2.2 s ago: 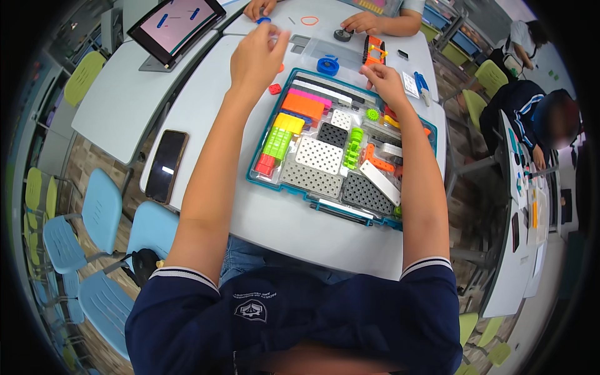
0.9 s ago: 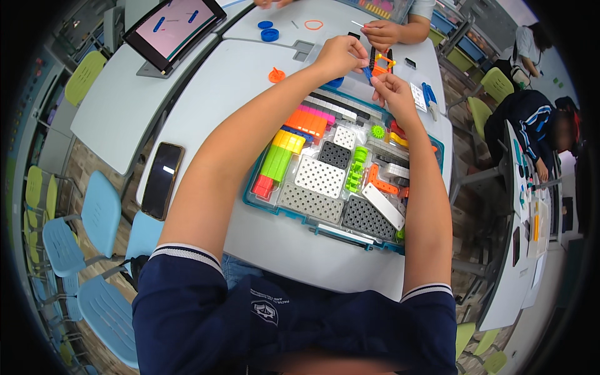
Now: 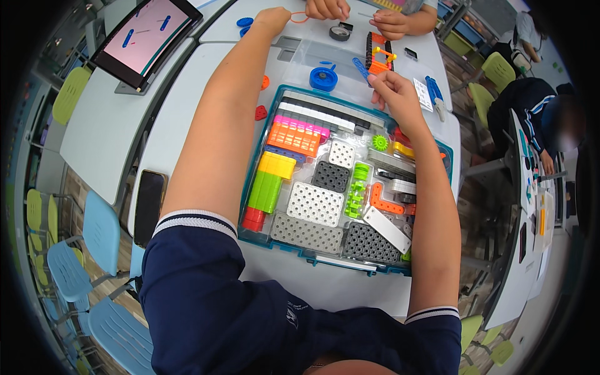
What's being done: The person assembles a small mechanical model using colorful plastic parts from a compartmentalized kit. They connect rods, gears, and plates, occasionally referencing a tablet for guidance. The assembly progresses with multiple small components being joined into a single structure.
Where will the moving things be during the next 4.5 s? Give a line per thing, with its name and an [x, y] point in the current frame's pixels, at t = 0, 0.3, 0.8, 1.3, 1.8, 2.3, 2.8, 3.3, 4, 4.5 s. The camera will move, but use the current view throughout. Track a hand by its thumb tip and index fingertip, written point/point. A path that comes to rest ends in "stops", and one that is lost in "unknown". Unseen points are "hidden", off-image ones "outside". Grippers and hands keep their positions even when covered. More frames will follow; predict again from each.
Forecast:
blue perforated plastic beam: [362, 69] [361, 70] [362, 69] [364, 66] [368, 65] [367, 64] [365, 65] [373, 65] [431, 127] [418, 149]
thin metal shaft: hidden hidden hidden hidden [326, 65] [354, 98] [387, 144] [419, 202] [384, 160] [399, 184]
left hand: [277, 20]/[280, 20] [277, 22]/[279, 22] [278, 26]/[287, 20] [288, 25]/[288, 20] [314, 56]/[318, 53] [222, 43]/[229, 39] [267, 31]/[279, 26] [401, 186]/[408, 187] [375, 153]/[374, 146] [387, 173]/[386, 164]
right hand: [369, 78]/[371, 87] [368, 78]/[370, 88] [369, 78]/[371, 87] [370, 75]/[370, 83] [375, 73]/[372, 75] [373, 77]/[371, 74] [372, 77]/[370, 76] [380, 73]/[375, 74] [433, 146]/[427, 142] [417, 170]/[418, 162]

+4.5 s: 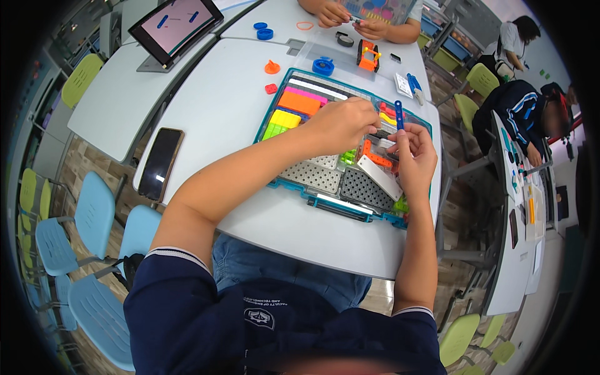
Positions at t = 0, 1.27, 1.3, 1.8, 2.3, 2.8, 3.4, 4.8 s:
blue perforated plastic beam: [399, 115] [393, 116] [392, 116] [396, 113] [378, 131] [389, 124] [386, 126] [387, 130]
left hand: [375, 131]/[374, 127] [372, 128]/[382, 122] [372, 128]/[382, 123] [378, 123]/[383, 118] [384, 142]/[383, 138] [386, 136]/[386, 129] [385, 138]/[384, 130] [382, 135]/[385, 123]
right hand: [400, 131]/[400, 128] [386, 135]/[390, 132] [385, 137]/[389, 133] [398, 131]/[399, 128] stops

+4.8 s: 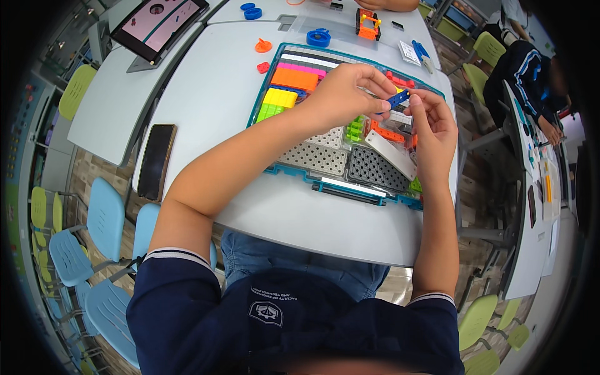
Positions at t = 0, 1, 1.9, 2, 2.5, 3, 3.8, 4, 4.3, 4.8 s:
blue perforated plastic beam: [396, 100] [388, 91] [383, 84] [383, 83] [385, 87] [382, 88] [389, 96] [392, 97] [395, 95] [394, 102]
thin metal shaft: hidden [396, 102] [395, 101] [395, 103] [392, 106] [388, 108] [401, 116] [403, 118] stops
left hand: [390, 107]/[392, 93] [394, 94]/[390, 91] [390, 84]/[386, 86] [391, 85]/[386, 86] [395, 92]/[384, 86] [391, 97]/[382, 84] [397, 106]/[387, 98] [394, 104]/[388, 102] [246, 2]/outside [170, 44]/[165, 29]
right hand: [414, 98]/[411, 94] [402, 107]/[401, 98] [405, 105]/[405, 101] [405, 106]/[406, 101] [405, 108]/[404, 103] [398, 111]/[399, 109] [377, 118]/[395, 102] [382, 115]/[398, 97] stops

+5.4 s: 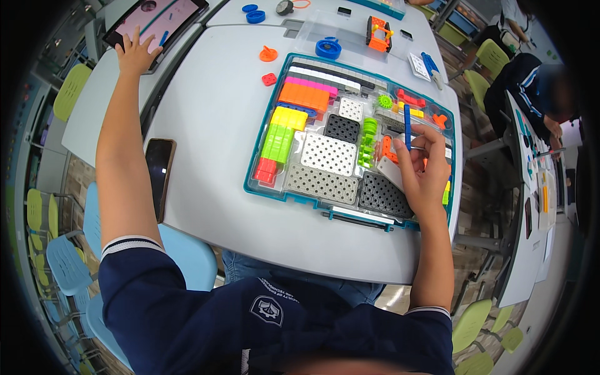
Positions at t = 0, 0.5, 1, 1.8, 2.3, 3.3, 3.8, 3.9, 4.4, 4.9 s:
blue perforated plastic beam: [408, 127] [405, 126] [409, 120] [391, 112] [384, 106] [397, 123] [395, 126] [395, 125] [399, 134] [403, 132]
thin metal shaft: [417, 147] [416, 147] hidden hidden [405, 129] [417, 125] [410, 128] [408, 126] hidden hidden
left hand: [158, 50]/[150, 35] [203, 20]/outside [416, 142]/[406, 140] [401, 135]/[398, 132] [392, 126]/[397, 122] [399, 146]/[396, 145] [398, 157]/[392, 155] stops
right hand: [397, 143]/[413, 126] [395, 143]/[410, 126] [401, 138]/[415, 119] [393, 146]/[399, 117] [419, 139]/[415, 126] [430, 131]/[431, 131] [422, 132]/[423, 130] [420, 134]/[422, 129] [408, 136]/[411, 130] [415, 137]/[412, 118]

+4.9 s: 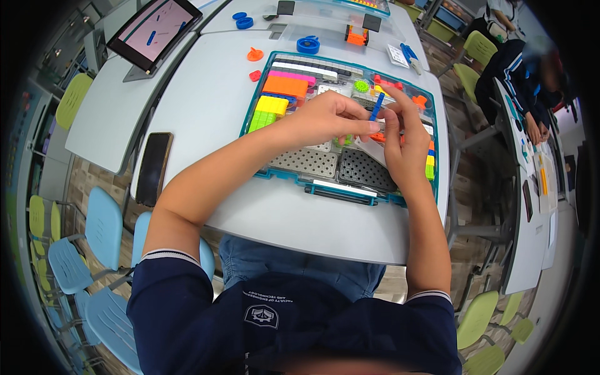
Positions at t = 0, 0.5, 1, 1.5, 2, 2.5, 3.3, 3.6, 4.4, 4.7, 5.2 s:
blue perforated plastic beam: [377, 109] [384, 120] [387, 124] [378, 125] [374, 124] [373, 123] [381, 115] [374, 117] [374, 119] [371, 120] [365, 122]
left hand: [378, 131]/[372, 136] [190, 34]/[181, 26] [144, 48]/[137, 33] [158, 56]/[156, 40] [159, 65]/[156, 49] [162, 59]/[162, 43] [383, 121]/[380, 126] [378, 125]/[374, 132] [379, 125]/[375, 135] [375, 126]/[372, 121] [368, 110]/[370, 113]
right hand: [390, 112]/[383, 94] [396, 112]/[385, 100] [398, 117]/[387, 106] [393, 120]/[380, 105] [388, 117]/[378, 106] [390, 120]/[377, 104] [394, 111]/[385, 97] [388, 110]/[383, 94] [388, 112]/[384, 100] [387, 113]/[386, 107] [380, 116]/[381, 114]

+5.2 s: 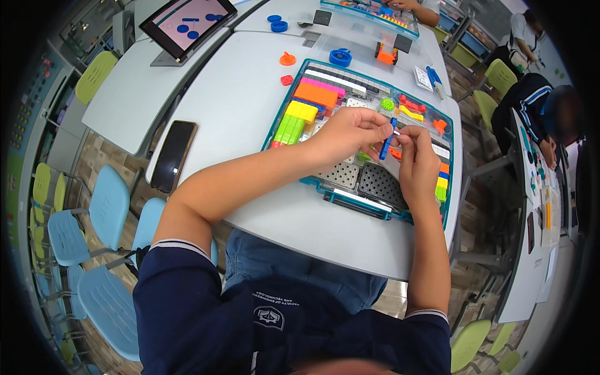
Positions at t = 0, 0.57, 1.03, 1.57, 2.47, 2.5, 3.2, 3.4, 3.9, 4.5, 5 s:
left hand: [393, 128]/[393, 131] [389, 133]/[394, 127] [385, 129]/[391, 125] [383, 132]/[390, 128] [383, 137]/[389, 134] [383, 137]/[389, 134] [383, 133]/[388, 131] [385, 133]/[390, 130] [387, 129]/[389, 128] [385, 118]/[389, 119] [387, 122]/[393, 123]

